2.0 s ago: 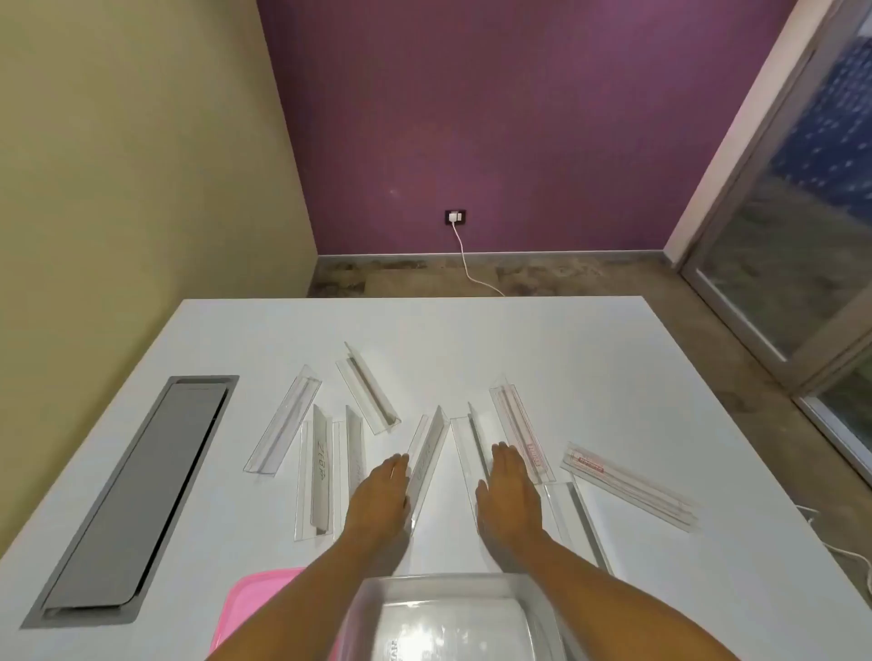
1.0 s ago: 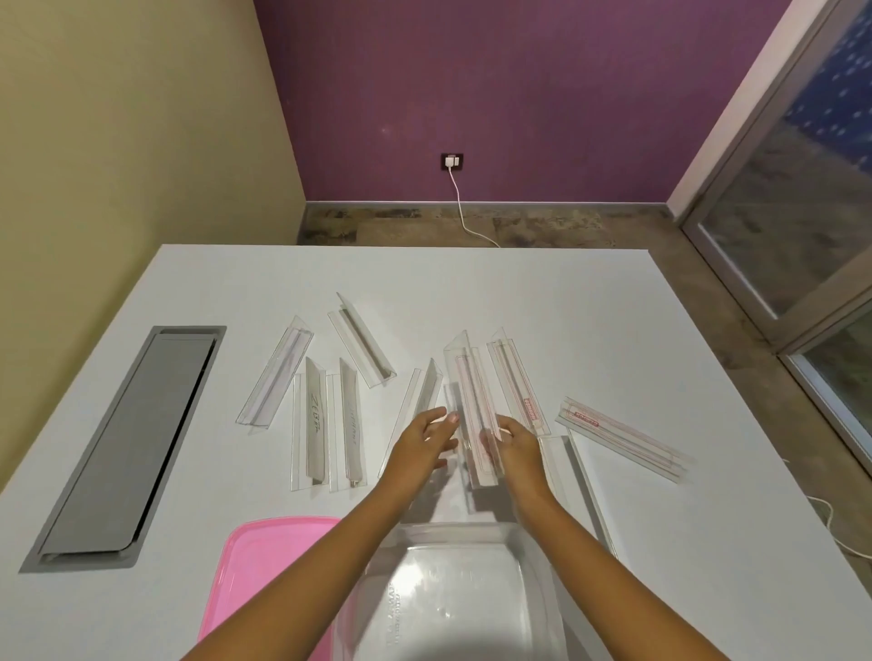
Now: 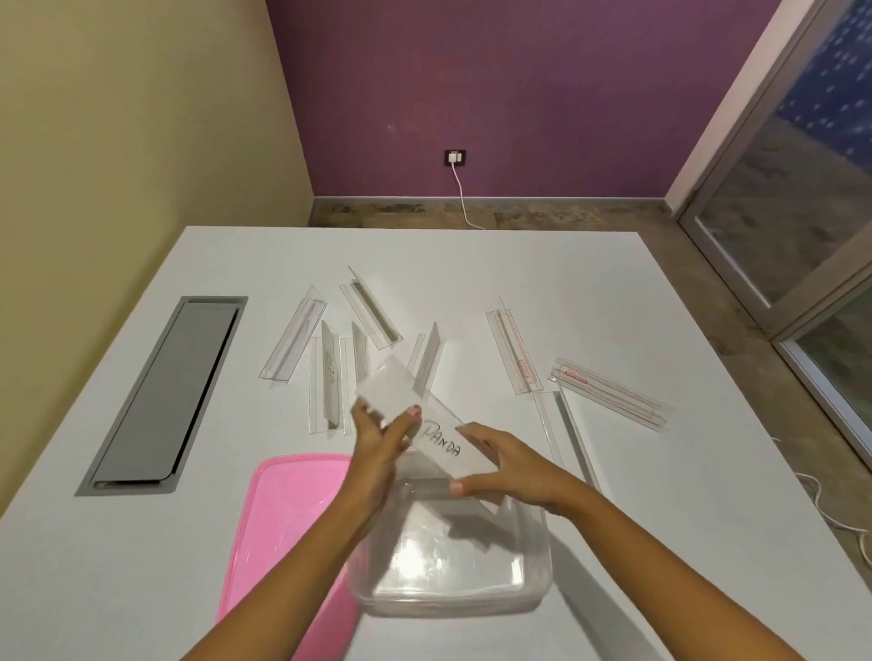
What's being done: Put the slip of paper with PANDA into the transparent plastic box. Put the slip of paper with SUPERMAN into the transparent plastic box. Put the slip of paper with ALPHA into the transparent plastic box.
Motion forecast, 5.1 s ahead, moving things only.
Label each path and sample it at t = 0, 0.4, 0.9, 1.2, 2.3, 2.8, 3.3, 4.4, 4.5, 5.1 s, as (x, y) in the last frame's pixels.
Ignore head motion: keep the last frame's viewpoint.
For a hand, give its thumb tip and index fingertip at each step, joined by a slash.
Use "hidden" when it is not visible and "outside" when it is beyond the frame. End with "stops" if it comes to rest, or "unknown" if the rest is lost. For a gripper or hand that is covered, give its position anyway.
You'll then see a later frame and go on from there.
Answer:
PANDA slip in clear holder: (432, 433) (442, 509) (441, 508) (442, 505) (446, 508) (446, 508) hidden hidden hidden hidden
SUPERMAN slip in clear holder: (570, 439) (570, 439) (570, 439) (570, 439) (499, 416) (448, 473) (436, 493) (443, 506) stops
left hand: (423, 412)/(388, 388) (410, 520)/(426, 489) (393, 533)/(407, 512) (379, 547)/(403, 513) (459, 450)/(440, 390) (442, 479)/(437, 446) (418, 523)/(417, 473) (408, 501)/(419, 470) (392, 491)/(408, 464) (377, 496)/(394, 485)
right hand: (447, 492)/(441, 443) (471, 539)/(459, 483) (482, 513)/(467, 496) (485, 475)/(477, 459) (531, 437)/(538, 415) (476, 469)/(473, 456) (477, 507)/(465, 459) (501, 545)/(483, 508) (482, 525)/(474, 495) (436, 391)/(418, 368)

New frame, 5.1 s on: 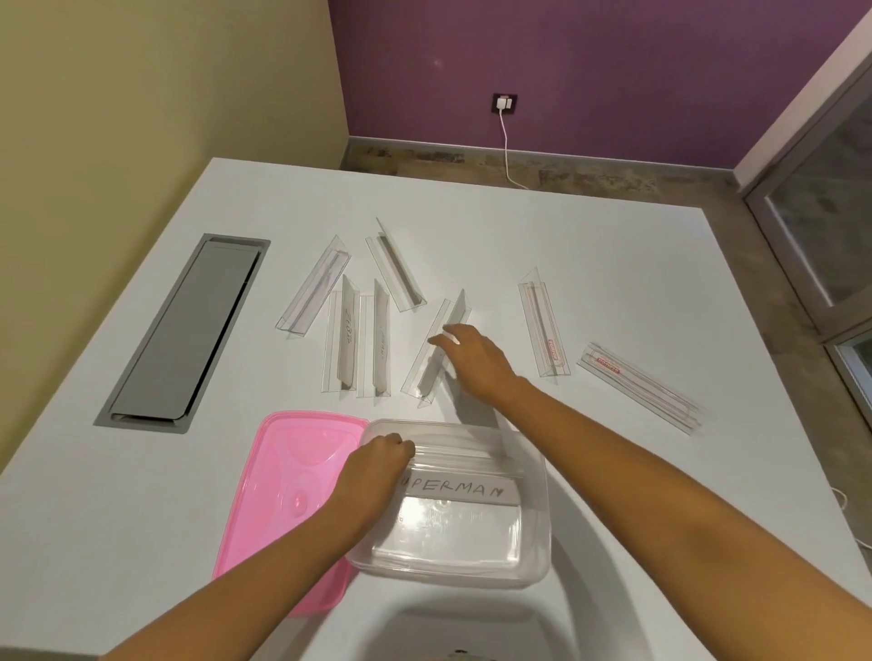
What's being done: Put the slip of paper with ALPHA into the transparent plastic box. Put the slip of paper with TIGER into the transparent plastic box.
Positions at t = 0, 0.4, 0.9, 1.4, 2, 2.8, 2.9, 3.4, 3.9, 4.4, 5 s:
ALPHA slip in clear holder: (435, 349) (448, 359) (474, 343) (484, 371) (460, 461) (453, 481) stops
TIGER slip in clear holder: (643, 388) (643, 388) (643, 388) (643, 388) (643, 388) (643, 388) (643, 388) (643, 388) (638, 396) (621, 404) (504, 475)
left hand: (384, 467)/(402, 458) (388, 467)/(401, 456) (419, 457)/(421, 431) (480, 433)/(449, 370) (412, 495)/(433, 437) (399, 508)/(422, 467) (399, 505)/(422, 468) (405, 516)/(425, 470) (400, 516)/(425, 468) (430, 492)/(441, 449) (450, 470)/(453, 390)
right hand: (456, 366)/(439, 339) (476, 391)/(466, 381) (496, 334)/(481, 331) (485, 372)/(490, 350) (513, 458)/(508, 432) (526, 555)/(505, 506) (525, 558)/(505, 507) (594, 398)/(590, 372) (639, 401)/(634, 393) (593, 388)/(638, 357) (488, 483)/(478, 440)

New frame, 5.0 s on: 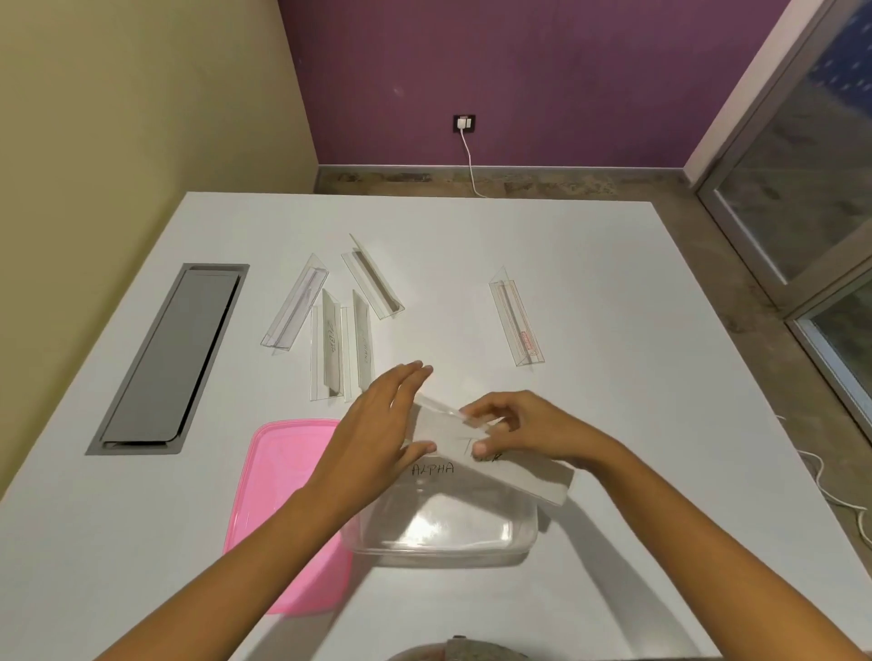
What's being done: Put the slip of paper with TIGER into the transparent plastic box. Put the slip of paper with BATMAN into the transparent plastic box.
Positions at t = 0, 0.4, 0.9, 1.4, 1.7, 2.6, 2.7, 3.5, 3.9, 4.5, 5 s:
TIGER slip in clear holder: (485, 448) (444, 464) (438, 454) (439, 459) (440, 457) (444, 460) (444, 460) (444, 460) (444, 460) hidden hidden
BATMAN slip in clear holder: (516, 320) (516, 320) (516, 320) (516, 320) (516, 320) (514, 316) (510, 317) (464, 390) (453, 424) (444, 455) (444, 456)
left hand: (434, 448)/(430, 373) (397, 512)/(405, 449) (396, 495)/(399, 443) (388, 498)/(401, 456) (388, 495)/(401, 455) (389, 478)/(408, 443) (388, 477)/(407, 440) (404, 401)/(427, 336) (396, 450)/(403, 400) (386, 471)/(394, 443) (390, 478)/(399, 443)
right hand: (470, 455)/(458, 420) (425, 479)/(417, 445) (470, 469)/(453, 420) (484, 488)/(465, 446) (468, 483)/(459, 445) (532, 338)/(530, 344) (538, 347)/(532, 345) (524, 393)/(497, 385) (491, 419)/(487, 403) (537, 456)/(507, 446) (521, 466)/(497, 449)

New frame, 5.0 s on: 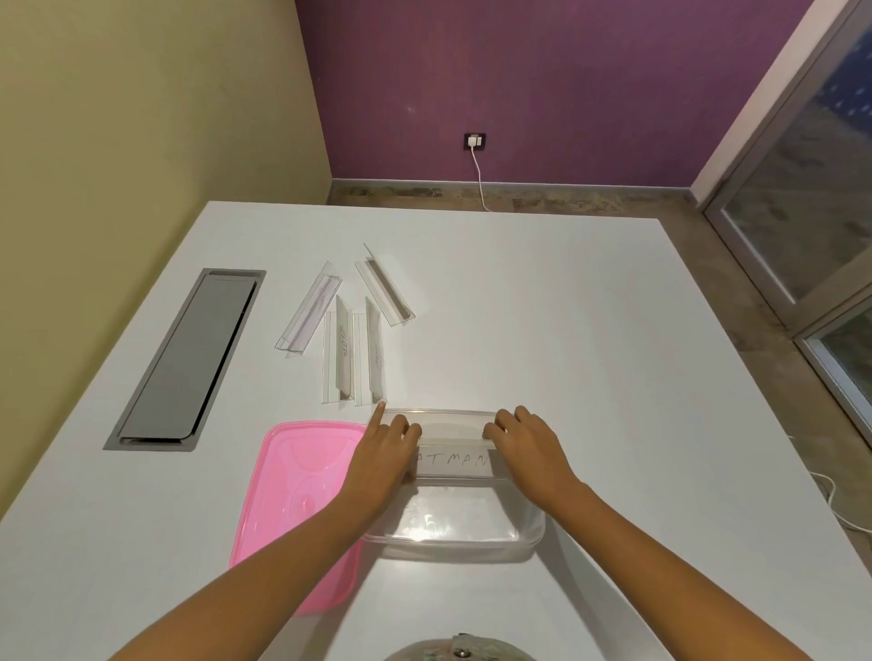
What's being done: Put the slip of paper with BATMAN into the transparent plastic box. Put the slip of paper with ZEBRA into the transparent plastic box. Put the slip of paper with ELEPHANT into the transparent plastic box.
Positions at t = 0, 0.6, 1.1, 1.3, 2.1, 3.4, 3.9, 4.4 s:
ZEBRA slip in clear holder: (339, 352) (339, 347) (327, 344) (343, 335) (434, 441) (444, 517) stops
left hand: (398, 480)/(408, 446) (344, 379)/(333, 393) (330, 385)/(333, 391) (354, 394)/(356, 395) (409, 459)/(381, 397) (416, 464)/(412, 467) (378, 378)/(356, 409) (368, 371)/(369, 384)
right hand: (528, 472)/(504, 454) (488, 449)/(476, 431) (483, 424)/(470, 412) (448, 401)/(442, 389) (475, 475)/(465, 426) (473, 515)/(462, 488) (475, 461)/(467, 459) (489, 435)/(477, 433)

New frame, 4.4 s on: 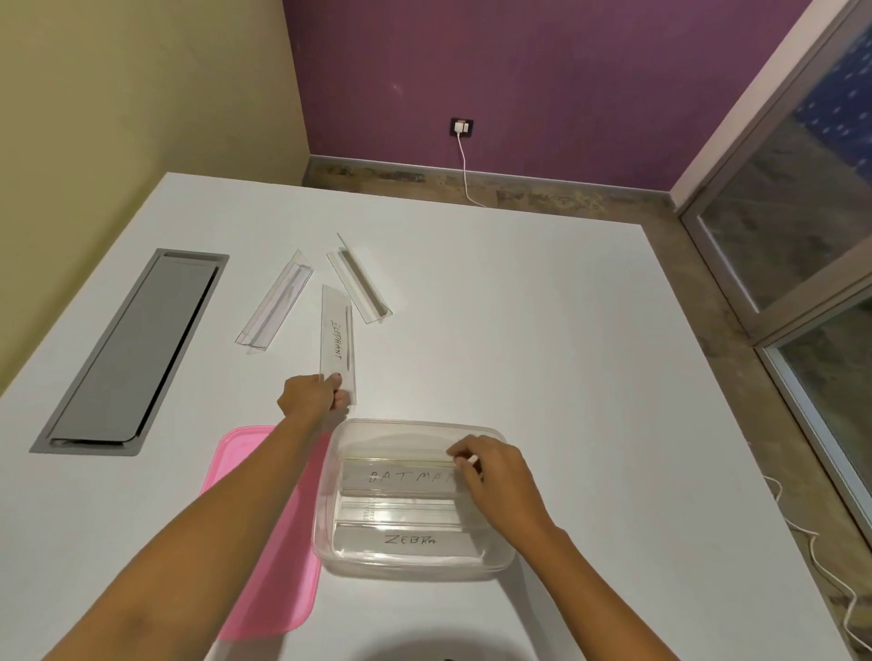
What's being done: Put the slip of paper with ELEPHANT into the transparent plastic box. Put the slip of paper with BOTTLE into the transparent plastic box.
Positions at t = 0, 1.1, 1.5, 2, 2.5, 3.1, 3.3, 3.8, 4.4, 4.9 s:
ELEPHANT slip in clear holder: (338, 346) (405, 459) (412, 529) (408, 539) stops
BOTTLE slip in clear holder: (275, 304) (275, 304) (275, 304) (275, 304) (275, 304) (278, 296) (281, 294) (284, 294) (344, 381) (373, 473)
left hand: (337, 376)/(337, 391) (384, 471)/(334, 381) (348, 533)/(365, 507) (351, 560)/(351, 537) (367, 447)/(358, 480) (254, 327)/(227, 331) (257, 334)/(262, 340) (243, 321)/(261, 324) (258, 397)/(292, 405) (320, 428)/(332, 426)
right hand: (464, 453)/(451, 449) (441, 505)/(442, 447) (448, 551)/(438, 491) (448, 544)/(429, 499) (429, 481)/(424, 479) (408, 422)/(403, 413) (408, 420)/(401, 424) (400, 429)/(397, 415) (384, 420)/(378, 358) (405, 491)/(402, 439)

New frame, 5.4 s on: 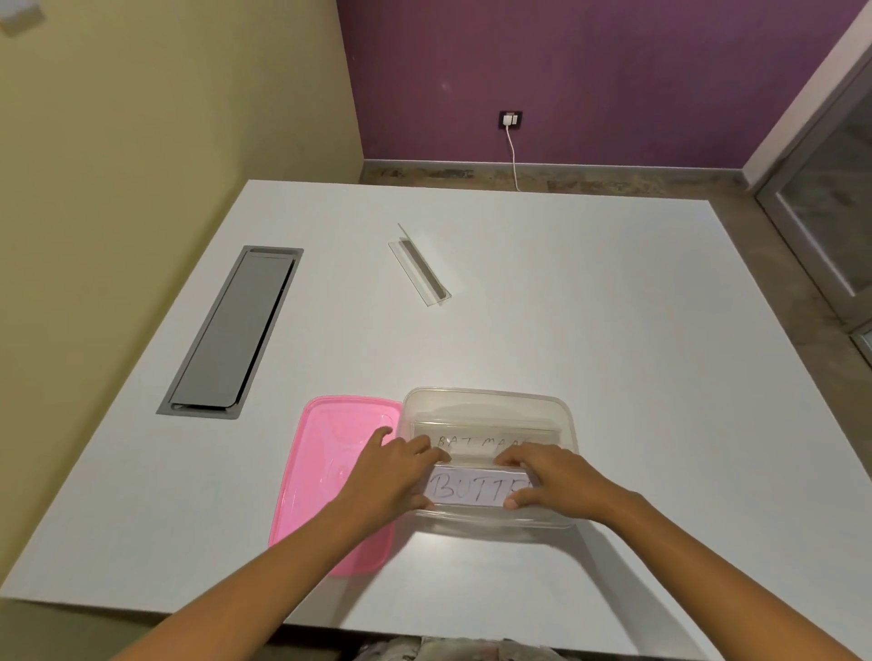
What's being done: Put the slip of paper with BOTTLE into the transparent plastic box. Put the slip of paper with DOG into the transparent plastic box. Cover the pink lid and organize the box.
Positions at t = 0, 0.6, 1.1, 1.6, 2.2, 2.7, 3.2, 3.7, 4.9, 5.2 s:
DOG slip in clear holder: (420, 267) (420, 267) (420, 267) (420, 267) (417, 263) (409, 273) (412, 329) (478, 410) (476, 501) (471, 500)
left hand: (429, 504)/(445, 453) (434, 495)/(447, 464) (420, 441)/(422, 413) (410, 398)/(411, 385) (415, 404)/(415, 390) (415, 385)/(410, 370) (401, 333)/(404, 345) (467, 406)/(463, 407) (443, 484)/(449, 467) (391, 494)/(384, 474)
right hand: (504, 505)/(496, 462) (514, 500)/(500, 471) (473, 369)/(478, 384) (451, 291)/(452, 287) (443, 279)/(444, 280) (464, 276)/(461, 284) (476, 342)/(468, 324) (482, 442)/(470, 384) (498, 513)/(472, 461) (485, 497)/(474, 460)

